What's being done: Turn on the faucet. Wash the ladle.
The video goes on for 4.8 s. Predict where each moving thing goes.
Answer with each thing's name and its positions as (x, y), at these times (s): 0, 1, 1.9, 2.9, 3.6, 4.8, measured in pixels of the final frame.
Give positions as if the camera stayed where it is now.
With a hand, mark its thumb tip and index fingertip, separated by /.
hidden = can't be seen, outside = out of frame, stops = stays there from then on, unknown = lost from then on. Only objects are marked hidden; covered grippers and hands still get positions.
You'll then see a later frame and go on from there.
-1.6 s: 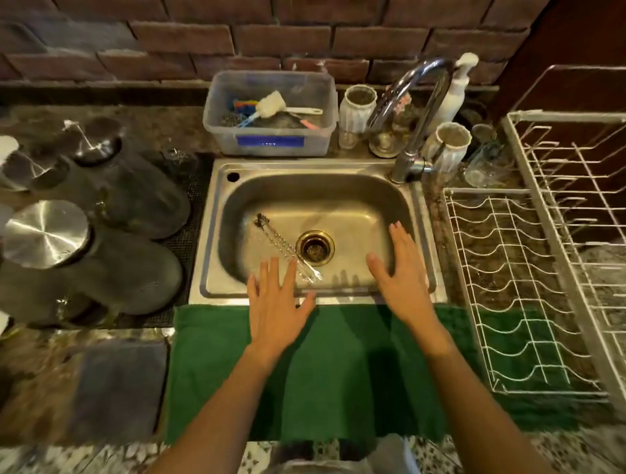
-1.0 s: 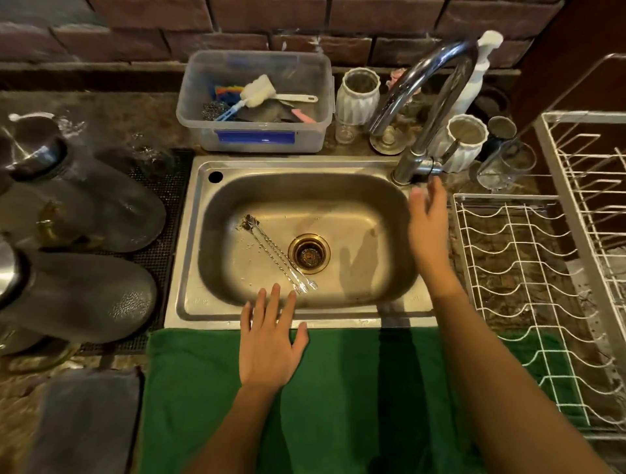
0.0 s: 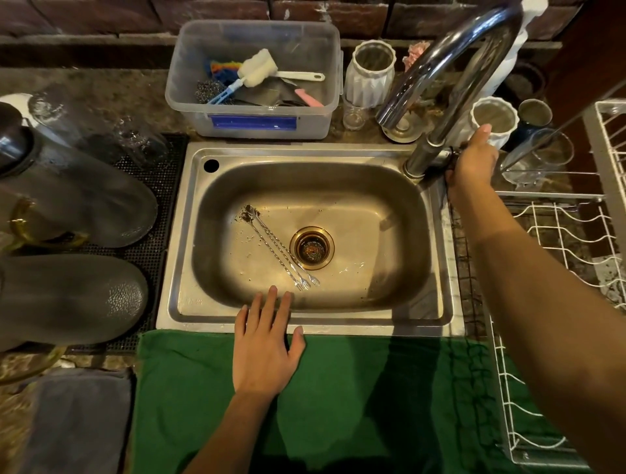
chrome faucet lever: (460, 156) (461, 154) (464, 152) (465, 152) (474, 144) (474, 144)
left hand: (297, 329)/(284, 295) (297, 329)/(283, 298) (297, 329)/(283, 296) (297, 329)/(283, 297) (297, 328)/(284, 296) (267, 246)/(264, 251)
right hand: (484, 128)/(471, 145) (485, 130)/(471, 141) (487, 132)/(473, 142) (489, 132)/(474, 142) (466, 156)/(446, 158) (351, 267)/(336, 271)

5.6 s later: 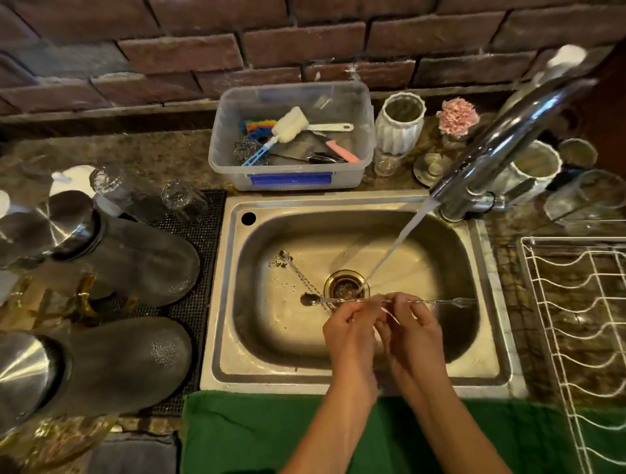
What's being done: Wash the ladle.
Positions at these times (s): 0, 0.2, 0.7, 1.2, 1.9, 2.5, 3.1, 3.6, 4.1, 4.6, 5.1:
twisted metal bar spoon: (387, 301) (420, 297) (471, 296) (454, 293) (453, 294) (439, 278) (363, 264) (339, 277) (361, 266) (397, 261) (435, 263)
left hand: (378, 302)/(380, 306) (379, 288)/(386, 293) (414, 275)/(415, 272) (385, 262)/(381, 259) (387, 267)/(390, 258) (367, 273)/(365, 269) (305, 280)/(305, 272) (284, 298)/(284, 291) (299, 278)/(299, 271) (349, 258)/(348, 254) (367, 253)/(380, 254)
right hand: (395, 298)/(384, 294) (427, 292)/(416, 290) (462, 290)/(451, 288) (448, 287)/(440, 284) (453, 288)/(441, 286) (406, 271)/(398, 270) (367, 256)/(369, 253) (381, 258)/(378, 256) (369, 261)/(366, 260) (406, 261)/(398, 261) (446, 262)/(434, 259)

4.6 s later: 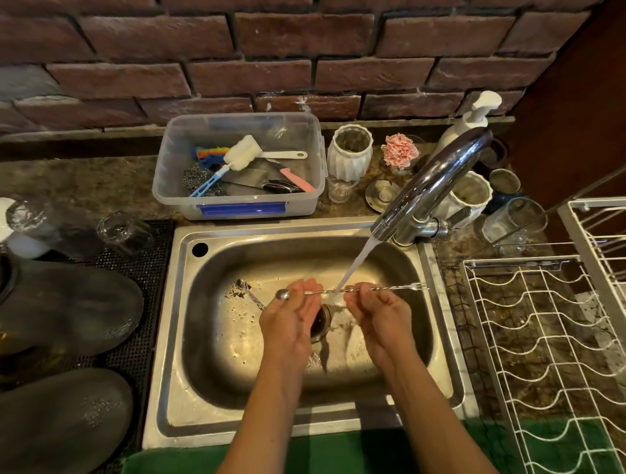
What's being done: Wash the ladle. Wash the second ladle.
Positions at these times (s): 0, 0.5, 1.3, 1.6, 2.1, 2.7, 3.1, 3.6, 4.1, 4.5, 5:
twisted metal bar spoon: (352, 289) (388, 290) (311, 293) (285, 301) (285, 296) (331, 304) (336, 314) (360, 317) stops
twisted metal bar spoon: (256, 302) (256, 302) (256, 302) (256, 302) (256, 302) (256, 302) (256, 302) (256, 302) (218, 253) (201, 245) (324, 293)
left hand: (304, 289)/(303, 285) (322, 283)/(335, 283) (245, 299)/(253, 292) (216, 312)/(224, 308) (214, 297)/(223, 294) (317, 300)/(322, 298) (332, 306)/(341, 306) (266, 334)/(275, 324) (267, 312)/(265, 319) (259, 318)/(263, 316) (338, 311)/(336, 310)
right hand: (359, 290)/(353, 290) (396, 289)/(386, 286) (331, 284)/(320, 284) (328, 288)/(322, 286) (347, 285)/(338, 286) (382, 315)/(388, 306) (340, 317)/(338, 320) (356, 315)/(357, 307) (359, 318)/(359, 317) (353, 332)/(348, 331) (353, 309)/(342, 305)

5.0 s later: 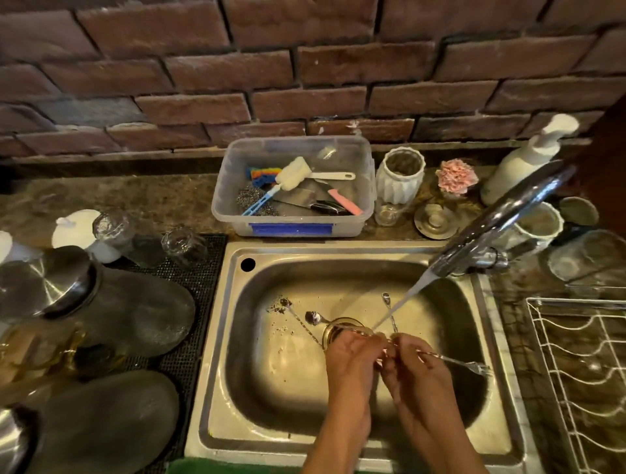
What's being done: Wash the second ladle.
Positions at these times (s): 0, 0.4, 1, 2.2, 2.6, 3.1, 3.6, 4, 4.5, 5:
twisted metal bar spoon: (396, 344) (467, 356) (478, 353) (476, 372) (486, 373) (428, 341) (367, 318) (336, 331) (322, 333) (354, 315)
left hand: (383, 341)/(381, 340) (396, 327)/(400, 323) (391, 313)/(395, 312) (393, 309)/(395, 306) (390, 309)/(393, 309) (338, 314)/(345, 318) (291, 321)/(295, 325) (261, 335)/(264, 338) (247, 326)/(253, 328) (332, 309)/(335, 307)
right hand: (401, 342)/(389, 336) (459, 346)/(439, 342) (464, 343)/(447, 342) (473, 367)/(454, 363) (474, 361)/(452, 357) (372, 324)/(360, 321) (377, 312)/(367, 310) (384, 311)/(387, 314) (385, 315)/(389, 328) (416, 308)/(408, 320)

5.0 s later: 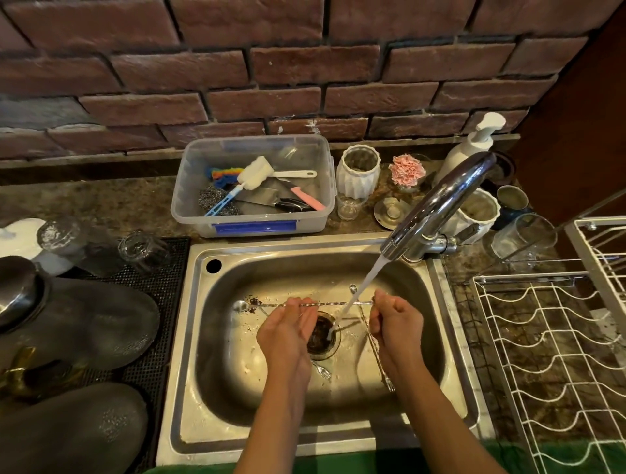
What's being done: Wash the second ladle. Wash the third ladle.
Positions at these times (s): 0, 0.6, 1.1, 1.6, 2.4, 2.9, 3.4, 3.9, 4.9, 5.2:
twisted metal bar spoon: (318, 304) (288, 309) (303, 308) (335, 302) (387, 313) (363, 327) (370, 326) (365, 330) (380, 336) (380, 336)
twisted metal bar spoon: (287, 335) (287, 335) (287, 335) (287, 335) (287, 335) (287, 335) (287, 335) (283, 328) (376, 312) (418, 320)
left hand: (299, 302)/(302, 300) (293, 306)/(299, 304) (306, 306)/(315, 303) (351, 304)/(353, 300) (341, 301)/(353, 296) (353, 305)/(359, 315) (275, 347)/(281, 340) (283, 326)/(281, 329) (355, 305)/(352, 311) (356, 304)/(359, 302)
right hand: (377, 294)/(371, 306) (343, 301)/(338, 305) (363, 294)/(348, 299) (385, 292)/(371, 298) (395, 312)/(384, 314) (363, 340)/(360, 337) (376, 328)/(377, 319) (372, 336)/(371, 335) (374, 313)/(365, 307) (410, 316)/(400, 318)

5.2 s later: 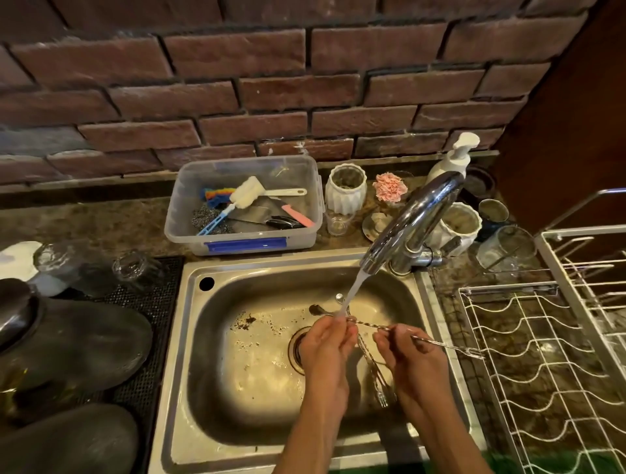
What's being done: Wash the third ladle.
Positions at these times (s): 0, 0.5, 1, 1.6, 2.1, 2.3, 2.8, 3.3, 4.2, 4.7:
twisted metal bar spoon: (396, 331) (410, 341) (411, 344) (418, 349) (413, 339) (409, 341) (388, 345) (379, 331) (288, 325) (300, 327)
left hand: (344, 318)/(347, 315) (347, 315)/(351, 310) (329, 305)/(334, 306) (337, 315)/(333, 310) (326, 312)/(338, 312) (320, 310)/(333, 311) (308, 313)/(328, 315) (312, 320)/(323, 316) (222, 343)/(239, 333) (267, 326)/(278, 322)
right hand: (396, 328)/(386, 330) (411, 340)/(399, 337) (413, 343)/(400, 340) (414, 347)/(402, 344) (408, 338)/(394, 335) (403, 340)/(389, 337) (377, 341)/(369, 336) (337, 322)/(323, 322) (340, 314)/(343, 311) (353, 323)/(343, 327)

